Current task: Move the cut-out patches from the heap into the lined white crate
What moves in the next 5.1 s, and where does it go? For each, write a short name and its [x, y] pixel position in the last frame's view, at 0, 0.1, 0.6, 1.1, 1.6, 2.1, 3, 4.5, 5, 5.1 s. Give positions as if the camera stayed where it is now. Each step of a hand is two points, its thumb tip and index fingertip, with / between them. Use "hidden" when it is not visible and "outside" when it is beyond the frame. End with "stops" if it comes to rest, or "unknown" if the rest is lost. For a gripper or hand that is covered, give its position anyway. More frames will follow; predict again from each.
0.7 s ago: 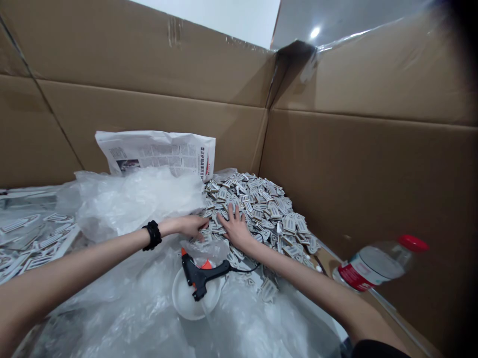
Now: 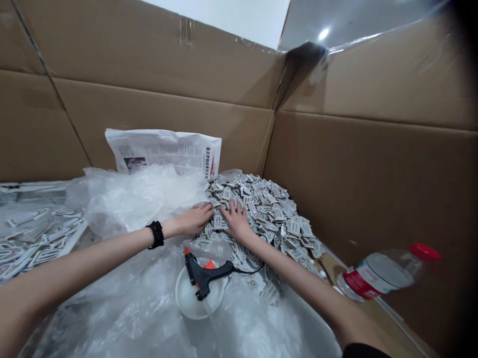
bunch of cut-out patches: hidden hidden hidden hidden hidden hidden [212, 196] [185, 153] outside outside
white cut-out patch: hidden hidden hidden hidden hidden hidden hidden [227, 178] [155, 165] [144, 201]
left hand: [202, 225]/[215, 216] [203, 226]/[215, 210] [214, 223]/[218, 200] [208, 213]/[219, 201] [211, 207]/[221, 199] [201, 214]/[215, 202] [206, 203]/[207, 186] [189, 149]/[187, 148] [21, 115]/[19, 111] outside
right hand: [226, 229]/[221, 207] [225, 228]/[221, 206] [227, 216]/[222, 199] [225, 225]/[228, 202] [224, 229]/[229, 201] [225, 228]/[229, 202] [226, 219]/[229, 198] [215, 177]/[216, 184] [162, 172]/[159, 166] [148, 205]/[146, 201]

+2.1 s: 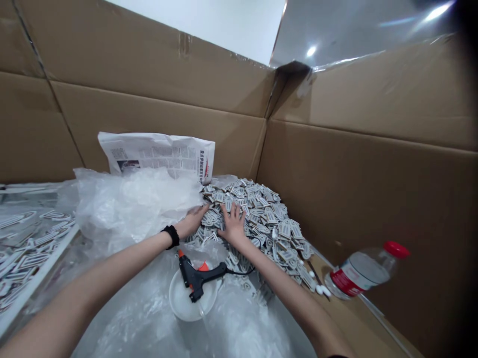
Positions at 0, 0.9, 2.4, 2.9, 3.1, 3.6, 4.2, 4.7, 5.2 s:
bunch of cut-out patches: hidden [207, 199] [182, 156] outside outside outside outside outside outside
white cut-out patch: hidden hidden [222, 181] [152, 167] [139, 203] [109, 165] outside [4, 243] hidden
left hand: [196, 217]/[210, 205] [202, 205]/[203, 189] [186, 153]/[185, 152] [25, 117]/[23, 113] outside outside outside outside outside
right hand: [220, 230]/[224, 204] [221, 222]/[224, 201] [210, 180]/[212, 186] [159, 174]/[156, 169] [143, 206]/[141, 203] [103, 178]/[109, 162] [33, 239]/[17, 238] [22, 249]/[16, 246] outside

